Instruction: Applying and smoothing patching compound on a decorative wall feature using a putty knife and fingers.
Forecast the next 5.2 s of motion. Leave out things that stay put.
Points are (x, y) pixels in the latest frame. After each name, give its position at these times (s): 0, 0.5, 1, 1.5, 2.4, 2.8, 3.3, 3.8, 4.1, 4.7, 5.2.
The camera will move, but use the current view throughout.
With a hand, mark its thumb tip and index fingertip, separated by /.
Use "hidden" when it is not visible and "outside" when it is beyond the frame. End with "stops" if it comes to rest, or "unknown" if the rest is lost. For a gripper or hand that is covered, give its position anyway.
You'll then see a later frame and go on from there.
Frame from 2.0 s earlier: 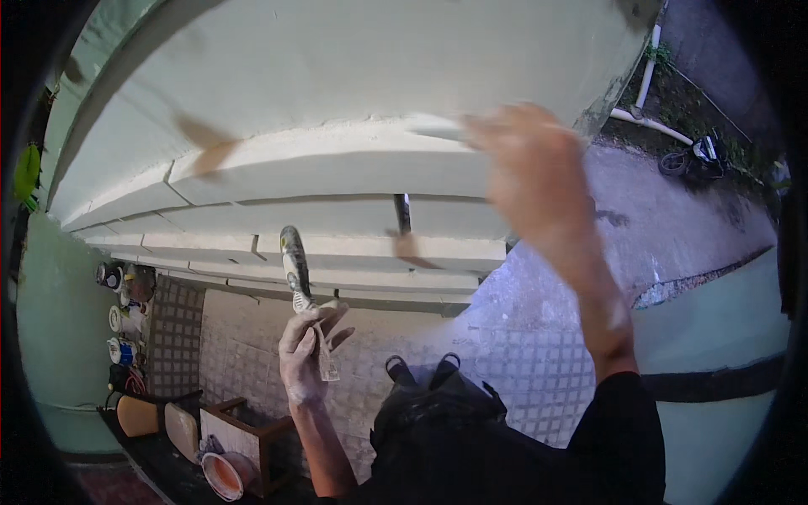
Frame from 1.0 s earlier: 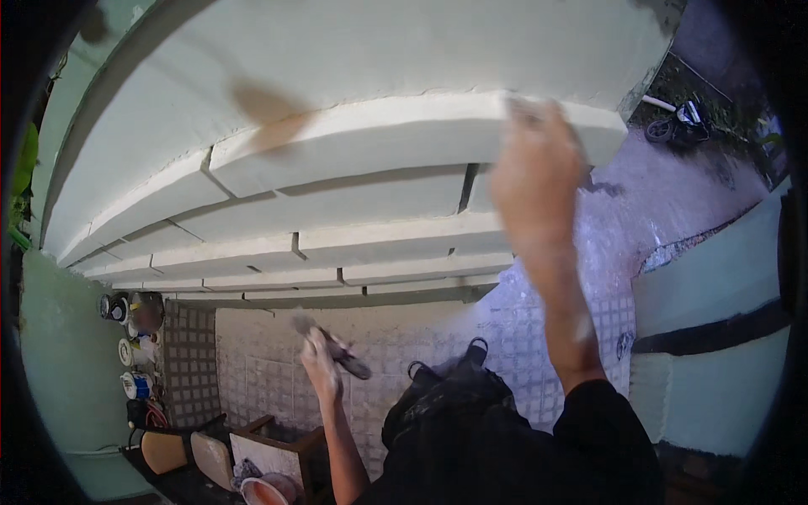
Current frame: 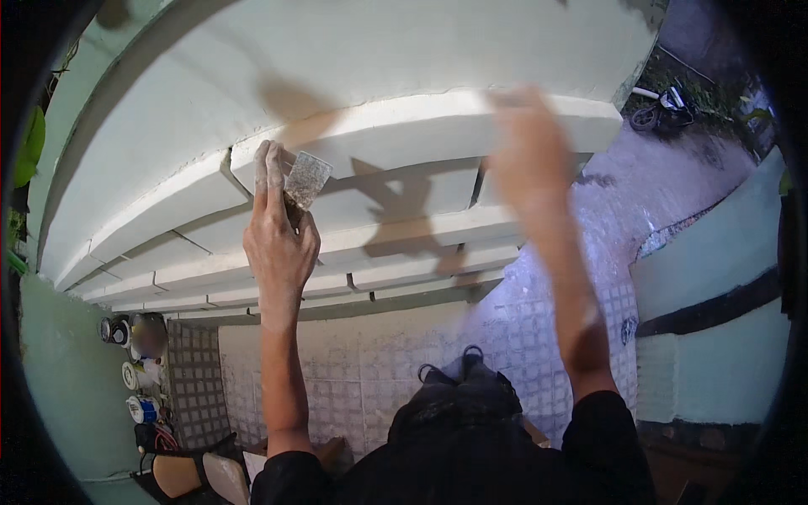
putty knife: (298, 202) (291, 204) (293, 198) (292, 198) (295, 199) (218, 220) (202, 220) (200, 225) (196, 220) (272, 205) (263, 207)
folded white sandpaper: (502, 100) (542, 107) (624, 109) (571, 107) (626, 117) (602, 118) (522, 103) (457, 110) (438, 108) (571, 110) (586, 114)
left hand: (288, 213)/(272, 144) (281, 218)/(271, 148) (288, 214)/(275, 142) (286, 215)/(268, 144) (283, 215)/(267, 146) (213, 237)/(196, 171) (197, 233)/(185, 177) (194, 232)/(180, 182) (191, 231)/(175, 178) (259, 216)/(252, 149) (252, 215)/(240, 152)
right hand: (499, 138)/(490, 105) (550, 138)/(530, 101) (610, 133)/(595, 102) (593, 133)/(577, 100) (609, 145)/(595, 107) (591, 157)/(583, 107) (509, 138)/(502, 92) (508, 146)/(488, 96) (476, 148)/(445, 97) (578, 141)/(562, 101) (591, 148)/(571, 100)

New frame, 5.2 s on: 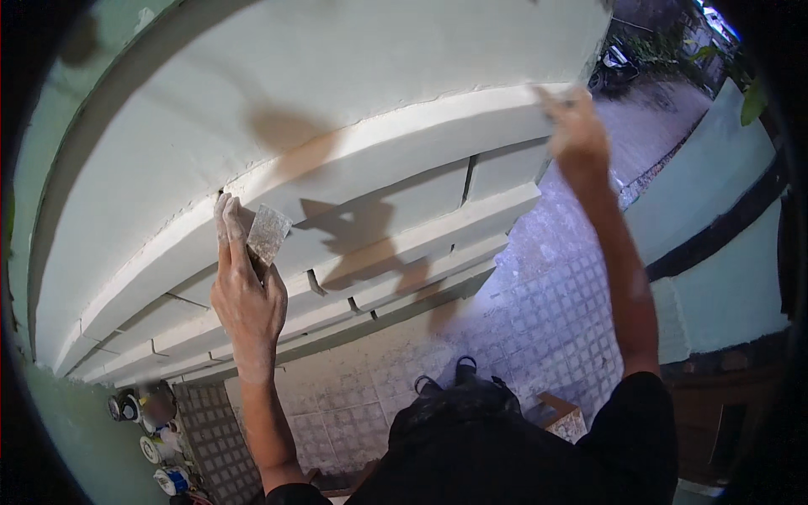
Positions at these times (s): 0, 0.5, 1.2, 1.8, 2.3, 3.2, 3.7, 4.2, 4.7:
putty knife: (261, 252) (264, 251) (256, 240) (265, 242) (262, 248) (200, 271) stops
folded white sandpaper: (550, 96) (555, 92) (471, 98) (376, 124) (559, 86) (320, 140) (485, 100) (382, 107) (264, 173)
left hand: (250, 264)/(226, 199) (250, 262)/(224, 200) (245, 256)/(234, 187) (249, 256)/(235, 197) (249, 261)/(231, 197) (193, 284)/(169, 234) stops
right hand: (561, 127)/(535, 86) (571, 114)/(543, 87) (481, 143)/(449, 102) (412, 149)/(365, 117) (575, 96)/(560, 74) (358, 143)/(323, 130) (496, 99)/(490, 76) (402, 120)/(381, 90) (287, 192)/(255, 181)

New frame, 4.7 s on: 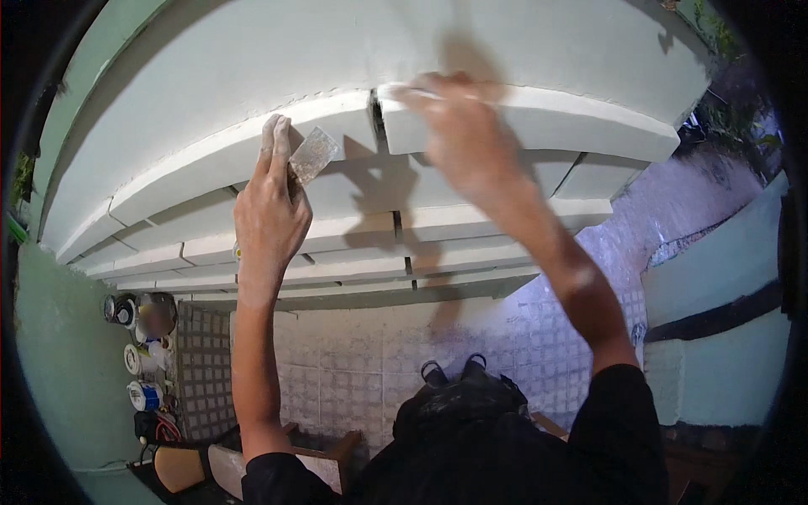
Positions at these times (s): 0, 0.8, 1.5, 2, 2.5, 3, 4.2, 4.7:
putty knife: (303, 170) (295, 173) (298, 173) (292, 177) (301, 169) (276, 203) (384, 253) (386, 255)
folded white sandpaper: (417, 93) (633, 110) (684, 141) (635, 114) (663, 131) (683, 173) (424, 219) (449, 217)
left hand: (282, 179)/(281, 116) (276, 186)/(274, 120) (279, 182)/(277, 116) (273, 190)/(267, 126) (284, 179)/(278, 120) (283, 207)/(272, 161) (376, 258)/(380, 223) (374, 264)/(376, 223)
right hand: (433, 119)/(403, 98) (653, 132)/(633, 98) (686, 158)/(675, 125) (656, 149)/(641, 113) (668, 152)/(661, 120) (683, 179)/(688, 161) (437, 241)/(431, 210) (464, 242)/(456, 207)

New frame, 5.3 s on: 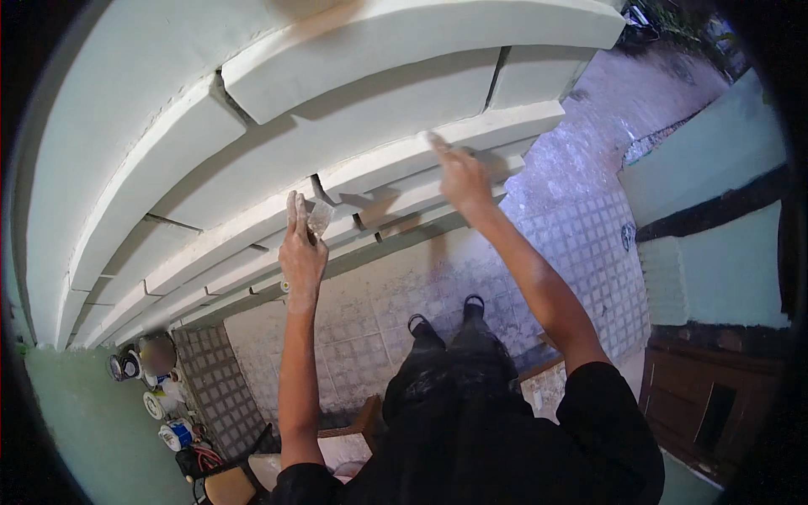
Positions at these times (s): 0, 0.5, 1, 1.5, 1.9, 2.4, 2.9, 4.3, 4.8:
putty knife: (316, 229) (315, 228) (313, 226) (309, 226) (310, 224) (306, 230) (305, 227) (364, 214) (368, 211)
folded white sandpaper: (433, 141) (469, 133) (511, 121) (526, 120) (522, 124) (546, 117) (558, 117) (437, 141) (481, 127)
left hand: (308, 237)/(298, 193) (307, 238)/(292, 199) (308, 237)/(290, 200) (304, 237)/(287, 203) (306, 236)/(288, 201) (302, 240)/(283, 206) (300, 241)/(286, 202) (355, 222)/(347, 176) (358, 222)/(349, 176)
right hand: (451, 170)/(431, 134) (486, 159)/(465, 125) (521, 143)/(507, 113) (533, 143)/(516, 114) (532, 145)/(512, 119) (554, 135)/(537, 110) (564, 136)/(551, 108) (449, 157)/(428, 131) (493, 148)/(473, 117)

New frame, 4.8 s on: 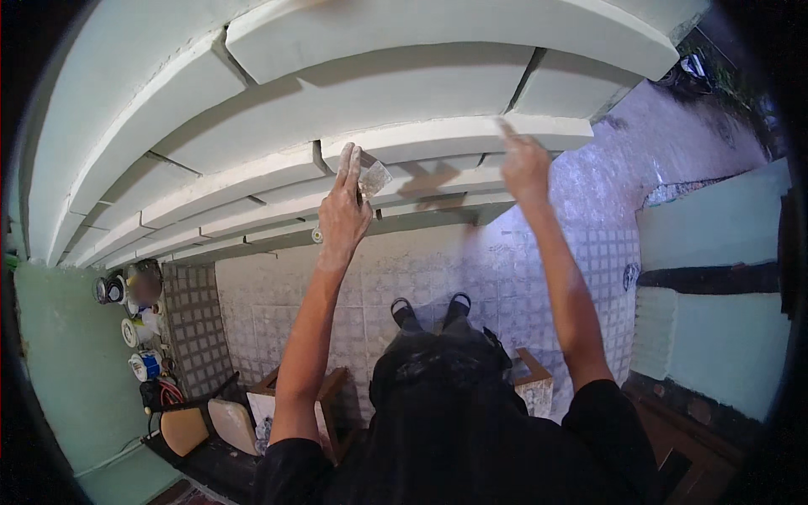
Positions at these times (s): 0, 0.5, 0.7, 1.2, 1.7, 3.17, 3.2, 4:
putty knife: (369, 187) (423, 231) (428, 240) (507, 155) (491, 152) (500, 150) stops
folded white sandpaper: (506, 130) (465, 216) (452, 236) (392, 177) (429, 138) (351, 145) (370, 144) (361, 141)
left hand: (356, 196)/(357, 148) (418, 243)/(433, 228) (446, 257)/(463, 248) (404, 195)/(412, 187) (421, 149)/(413, 144) (356, 172)/(354, 141) (362, 171)/(361, 142) (356, 167)/(362, 138)
right hand: (513, 155)/(500, 118) (469, 232)/(477, 198) (449, 257)/(473, 212) (517, 179)/(516, 153) (501, 157)/(490, 131) (502, 151)/(494, 131) (502, 152)/(493, 131) (508, 156)/(498, 131)

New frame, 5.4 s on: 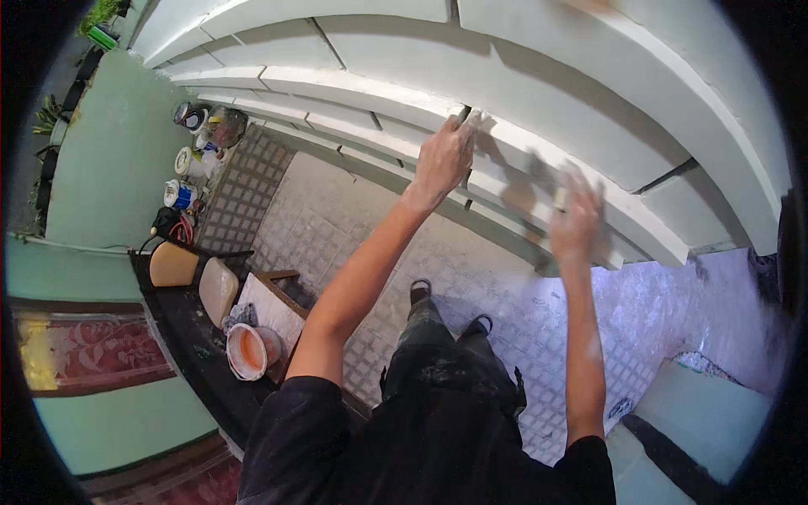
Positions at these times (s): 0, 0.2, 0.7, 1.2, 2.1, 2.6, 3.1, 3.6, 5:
putty knife: (555, 189) (488, 159) (501, 167) (499, 164) (503, 169) (507, 170) (526, 175) (534, 188) (544, 194)
folded white sandpaper: (475, 124) (445, 121) (450, 112) (396, 97) (400, 99) (402, 99) (481, 140) (512, 140) (398, 97)
left hand: (465, 135)/(472, 115) (437, 135)/(443, 111) (440, 126)/(453, 105) (392, 109)/(398, 90) (392, 118)/(401, 91) (387, 114)/(396, 99) (468, 157)/(481, 133) (501, 157)/(516, 129) (392, 106)/(397, 91)
right hand: (559, 198)/(563, 168) (501, 168)/(502, 133) (505, 171)/(506, 134) (504, 171)/(504, 134) (506, 178)/(506, 136) (512, 168)/(508, 139) (517, 180)/(519, 143) (527, 192)/(534, 158) (537, 198)/(540, 161)

